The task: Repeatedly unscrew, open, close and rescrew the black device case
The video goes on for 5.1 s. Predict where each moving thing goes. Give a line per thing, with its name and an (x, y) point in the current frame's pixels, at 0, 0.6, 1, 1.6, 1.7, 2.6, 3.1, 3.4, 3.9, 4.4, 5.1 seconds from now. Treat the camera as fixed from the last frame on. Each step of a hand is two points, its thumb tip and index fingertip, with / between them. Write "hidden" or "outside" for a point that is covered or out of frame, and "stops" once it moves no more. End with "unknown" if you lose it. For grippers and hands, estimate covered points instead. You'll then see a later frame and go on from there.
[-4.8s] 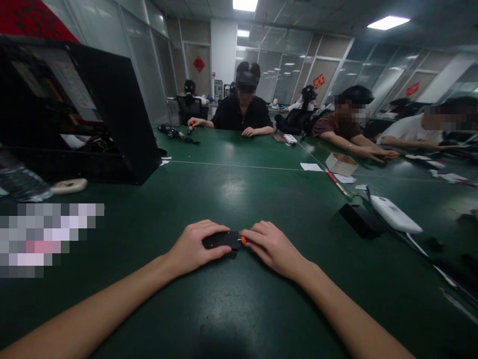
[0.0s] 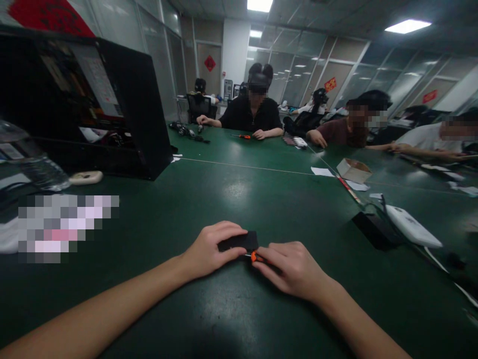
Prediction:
orange and black screwdriver: (255, 256) (247, 257) (245, 260) (240, 260) (241, 261) (258, 231) (256, 229) (255, 230) (250, 228) (255, 233) (255, 233)
flat black case lid: (240, 240) (239, 239) (239, 238) (238, 238) (239, 239) (220, 212) (218, 211) (220, 212) (221, 212) (221, 214) (232, 222)
black case base with green circuit board: (243, 257) (238, 257) (239, 255) (236, 256) (237, 257) (231, 245) (231, 245) (231, 245) (231, 245) (229, 250) (428, 290)
left hand: (244, 249)/(248, 233) (244, 247)/(248, 233) (243, 244)/(247, 232) (243, 245)/(247, 232) (243, 246)/(247, 232) (216, 197)/(229, 215) (222, 204)/(228, 213) (223, 207)/(230, 209) (223, 204)/(229, 216) (220, 200)/(230, 211) (235, 217)/(239, 218)
right hand: (257, 263)/(254, 256) (248, 266)/(247, 261) (249, 262)/(242, 251) (245, 263)/(242, 255) (245, 263)/(242, 254) (261, 237)/(257, 226) (261, 236)/(257, 228) (260, 238)/(255, 230) (255, 240)/(250, 230) (232, 271)/(232, 239) (419, 295)/(428, 280)

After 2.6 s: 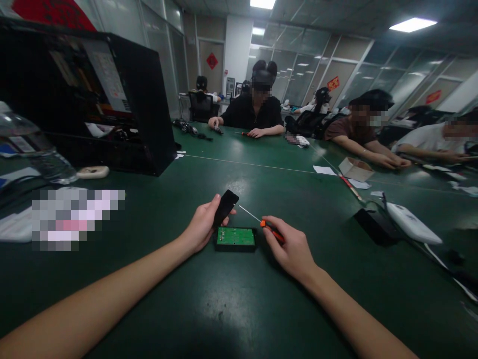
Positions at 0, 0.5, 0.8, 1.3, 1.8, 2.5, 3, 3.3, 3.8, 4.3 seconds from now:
flat black case lid: (226, 206) (224, 206) (226, 206) (227, 206) (227, 208) (238, 216) (255, 238) (248, 242) (417, 268) (413, 274)
black case base with green circuit board: (236, 238) (236, 238) (236, 238) (236, 238) (235, 243) (428, 283) (427, 297) stops
left hand: (222, 192)/(234, 210) (228, 198)/(234, 207) (229, 201)/(235, 204) (229, 199)/(234, 211) (227, 195)/(236, 206) (241, 210)/(245, 213) (243, 249)/(258, 225) (244, 249)/(258, 226) (249, 240)/(257, 232) (250, 240)/(256, 235)
right hand: (266, 231)/(261, 220) (265, 231)/(261, 223) (264, 232)/(259, 225) (260, 234)/(254, 225) (238, 263)/(237, 233) (420, 288)/(429, 275) (313, 266)/(308, 240) (262, 255)/(250, 240) (426, 278)/(422, 265) (427, 290)/(423, 278)

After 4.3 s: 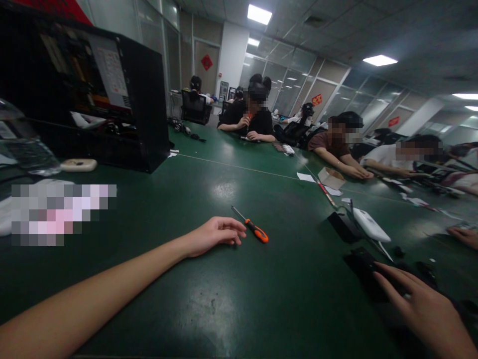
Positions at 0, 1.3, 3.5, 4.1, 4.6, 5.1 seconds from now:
flat black case lid: (367, 264) (368, 265) (379, 264) stops
left hand: (241, 236)/(247, 231) (242, 236)/(247, 233) (107, 184)/(79, 177) unknown
right hand: (376, 276)/(374, 267) (370, 267)/(361, 253) (367, 249)/(366, 253) (368, 249)/(365, 254) unknown

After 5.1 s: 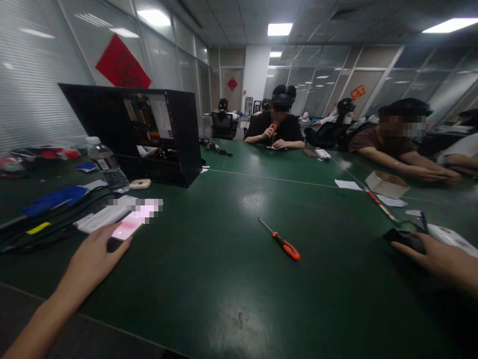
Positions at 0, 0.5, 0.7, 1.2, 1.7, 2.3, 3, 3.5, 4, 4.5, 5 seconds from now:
orange and black screwdriver: (279, 238) (279, 238) (279, 238) (280, 242) (307, 231) (305, 242) (299, 232) (300, 233) (302, 234) (301, 239) (304, 236)
black device case: (405, 240) (361, 218) (290, 236) (272, 253) (269, 254) stops
left hand: (128, 234)/(120, 224) (122, 237)/(117, 229) (143, 239)/(139, 219) (272, 266)/(278, 243) (269, 266)/(273, 248) stops
right hand: (391, 238)/(406, 239) (362, 223)/(365, 212) (298, 244)/(290, 227) (284, 248)/(281, 240) (321, 226)/(330, 210) (315, 242)/(330, 219) (294, 239)/(316, 205) (295, 241)/(317, 208) (296, 241)/(322, 208) (297, 244)/(321, 216) (294, 243)/(327, 213)

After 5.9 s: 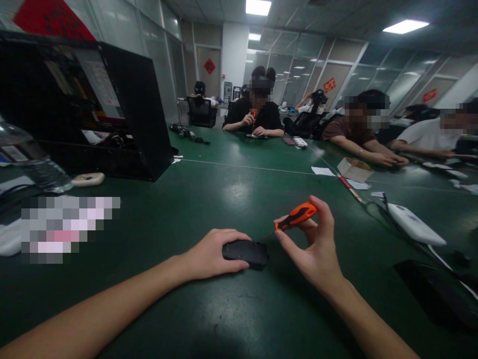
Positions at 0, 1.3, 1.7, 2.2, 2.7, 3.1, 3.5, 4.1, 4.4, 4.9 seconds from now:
orange and black screwdriver: (283, 224) (268, 253) (267, 248) (267, 245) (267, 244) (270, 248) (265, 240) (263, 244) (266, 249) (264, 248)
left hand: (249, 265)/(254, 243) (249, 264)/(254, 244) (248, 261)/(255, 242) (247, 257)/(256, 259) stops
right hand: (277, 232)/(307, 195) (265, 260)/(301, 243) (262, 255)/(296, 230) (260, 256)/(296, 222) (266, 255)/(287, 215) (256, 256)/(260, 226) (258, 248)/(261, 245) (256, 254)/(253, 246) (256, 255)/(253, 248) (260, 255)/(256, 251)

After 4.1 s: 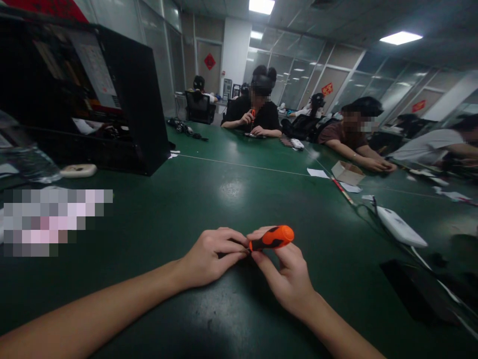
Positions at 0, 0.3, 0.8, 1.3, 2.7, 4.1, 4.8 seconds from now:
orange and black screwdriver: (260, 242) (263, 248) (261, 246) (262, 252) (296, 233) (273, 240) (268, 239)
left hand: (245, 253)/(253, 259) (245, 253)/(253, 261) (246, 254)/(254, 259) (245, 254)/(252, 259) (247, 262)/(250, 246) stops
right hand: (252, 252)/(250, 244) (252, 253)/(250, 247) (256, 253)/(253, 249) (253, 259)/(248, 244) (302, 216)/(315, 210) (273, 218)/(279, 219) (268, 225)/(275, 237)

